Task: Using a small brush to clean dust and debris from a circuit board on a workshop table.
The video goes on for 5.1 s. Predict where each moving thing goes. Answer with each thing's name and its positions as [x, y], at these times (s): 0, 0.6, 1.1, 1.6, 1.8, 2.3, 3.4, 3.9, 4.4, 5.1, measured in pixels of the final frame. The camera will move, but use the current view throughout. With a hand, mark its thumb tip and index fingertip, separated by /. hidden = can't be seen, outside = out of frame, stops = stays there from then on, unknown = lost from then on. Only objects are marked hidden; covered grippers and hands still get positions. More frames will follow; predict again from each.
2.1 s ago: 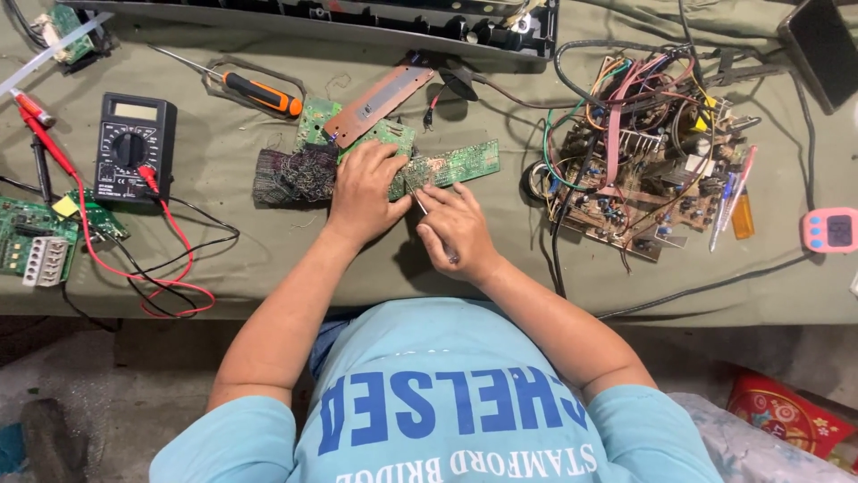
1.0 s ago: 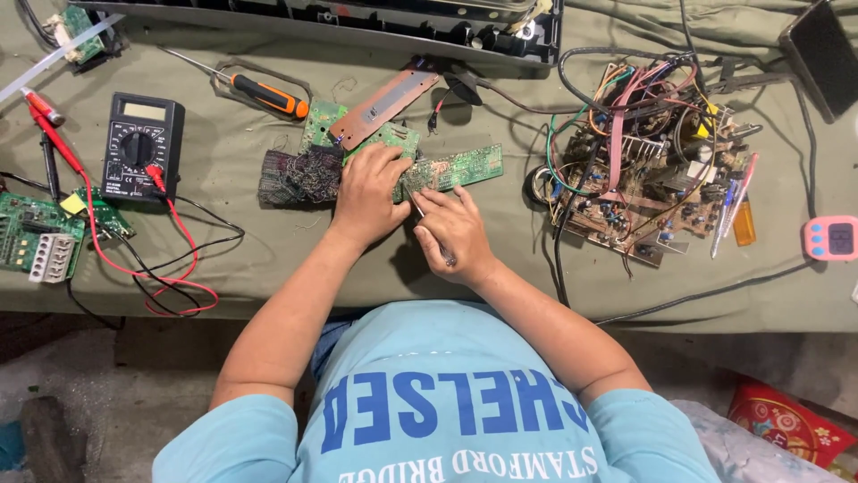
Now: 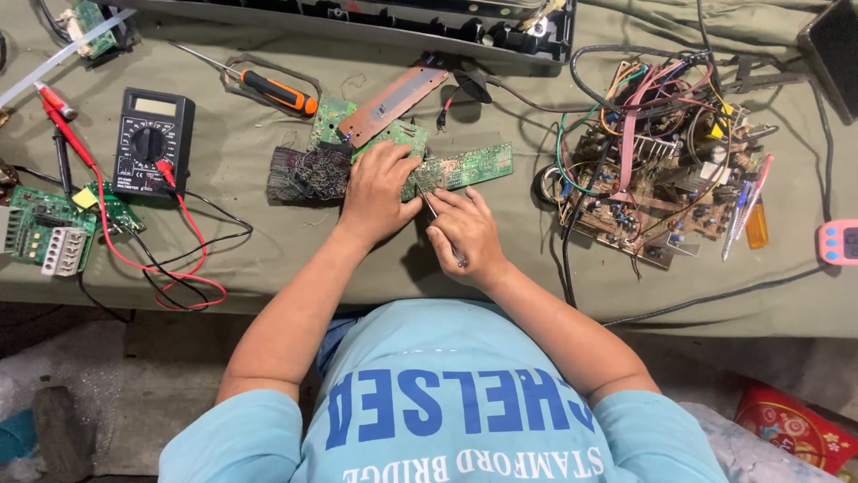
small clear-handled metal tool: [448, 237] [466, 230] [470, 216] [475, 216] [475, 217] [499, 220] [504, 222] stops
left hand: [418, 196]/[416, 160] [427, 196]/[418, 159] [435, 432]/[457, 399] [453, 430]/[485, 399] [455, 452]/[491, 413] [438, 208]/[432, 177] [432, 196]/[428, 159] [457, 189]/[451, 152] stops
right hand: [430, 230]/[438, 236] [453, 221]/[449, 234] [465, 215]/[453, 223] [468, 213]/[454, 219] [467, 213]/[454, 219] [499, 214]/[478, 216] [496, 205]/[484, 208] [497, 206]/[478, 207] [494, 209]/[476, 214] [500, 204]/[481, 210]

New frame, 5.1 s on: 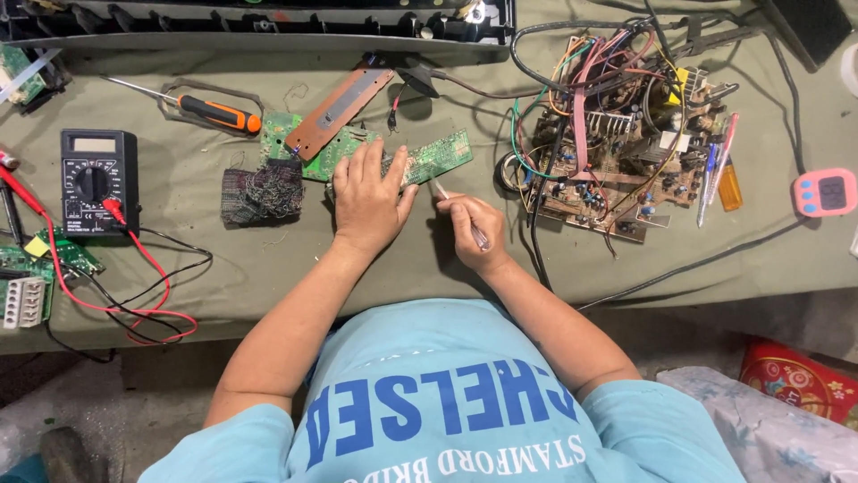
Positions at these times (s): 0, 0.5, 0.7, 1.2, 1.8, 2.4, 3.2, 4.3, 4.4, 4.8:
small clear-handled metal tool: [464, 219] [465, 214] [468, 214] [468, 213] [455, 218] [451, 223] [454, 213] [456, 209] [446, 223] [452, 220]
right hand: [456, 199]/[439, 207] [459, 196]/[442, 206] [463, 196]/[446, 206] [462, 196]/[445, 206] [441, 209]/[428, 215] [436, 211]/[426, 217] [440, 199]/[431, 207] [440, 194]/[436, 204] [425, 214]/[426, 222] [432, 207]/[430, 218]

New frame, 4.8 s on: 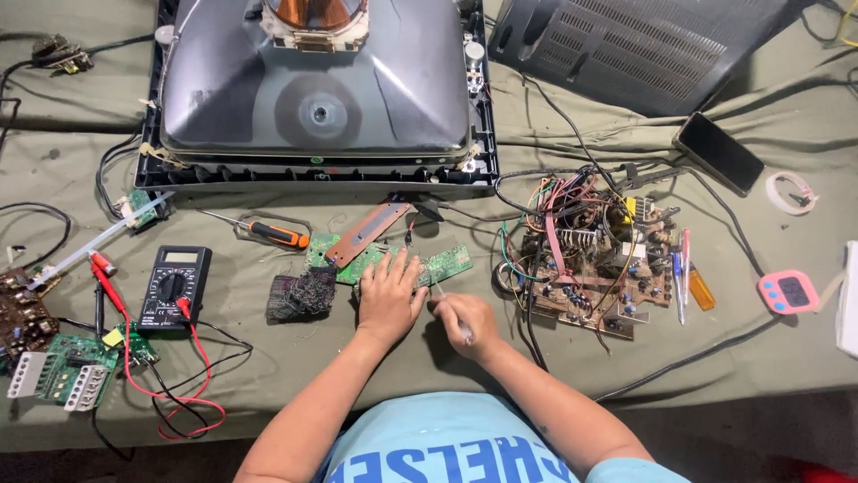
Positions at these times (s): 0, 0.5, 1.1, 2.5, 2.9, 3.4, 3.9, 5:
right hand: [439, 304]/[437, 314] [448, 291]/[442, 302] [434, 309]/[432, 320] [456, 297]/[444, 295] [446, 303]/[439, 301] [443, 308]/[436, 306] [444, 303]/[436, 304] [448, 299]/[448, 309]

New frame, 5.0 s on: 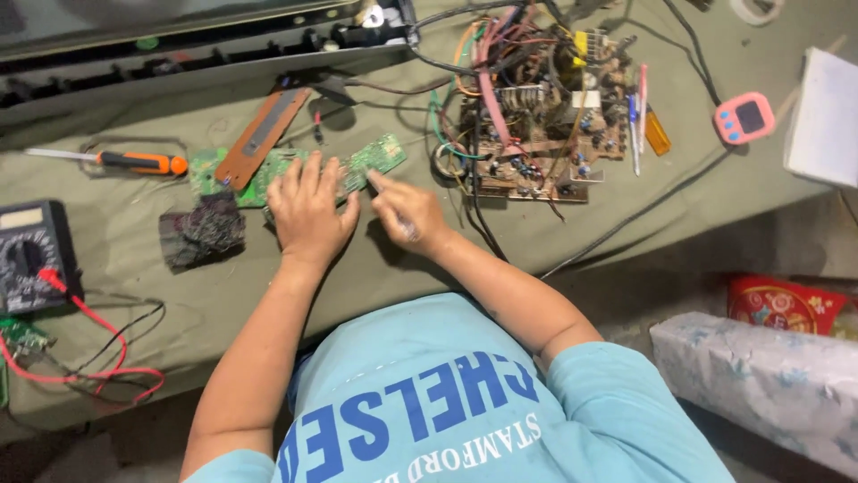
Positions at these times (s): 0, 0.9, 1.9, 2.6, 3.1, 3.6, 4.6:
small clear-handled metal tool: [395, 213] [395, 206] [392, 212] [391, 203] [392, 203] [379, 206] [380, 215]

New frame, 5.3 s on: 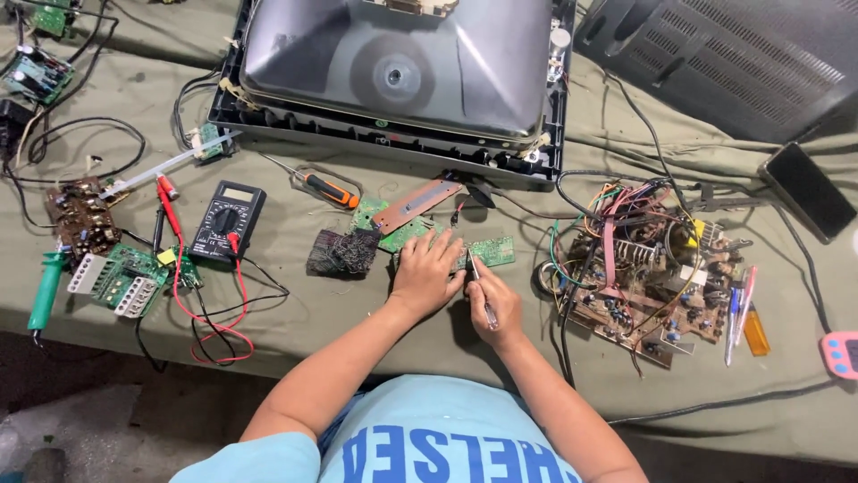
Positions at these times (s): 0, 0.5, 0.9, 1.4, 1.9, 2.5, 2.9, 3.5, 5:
right hand: [474, 284]/[470, 297] [475, 292]/[472, 305] [484, 287]/[477, 300] [486, 286]/[480, 299] [481, 291]/[478, 306] [484, 289]/[481, 303] [479, 293]/[480, 308] [488, 289]/[484, 306] [490, 285]/[479, 277]

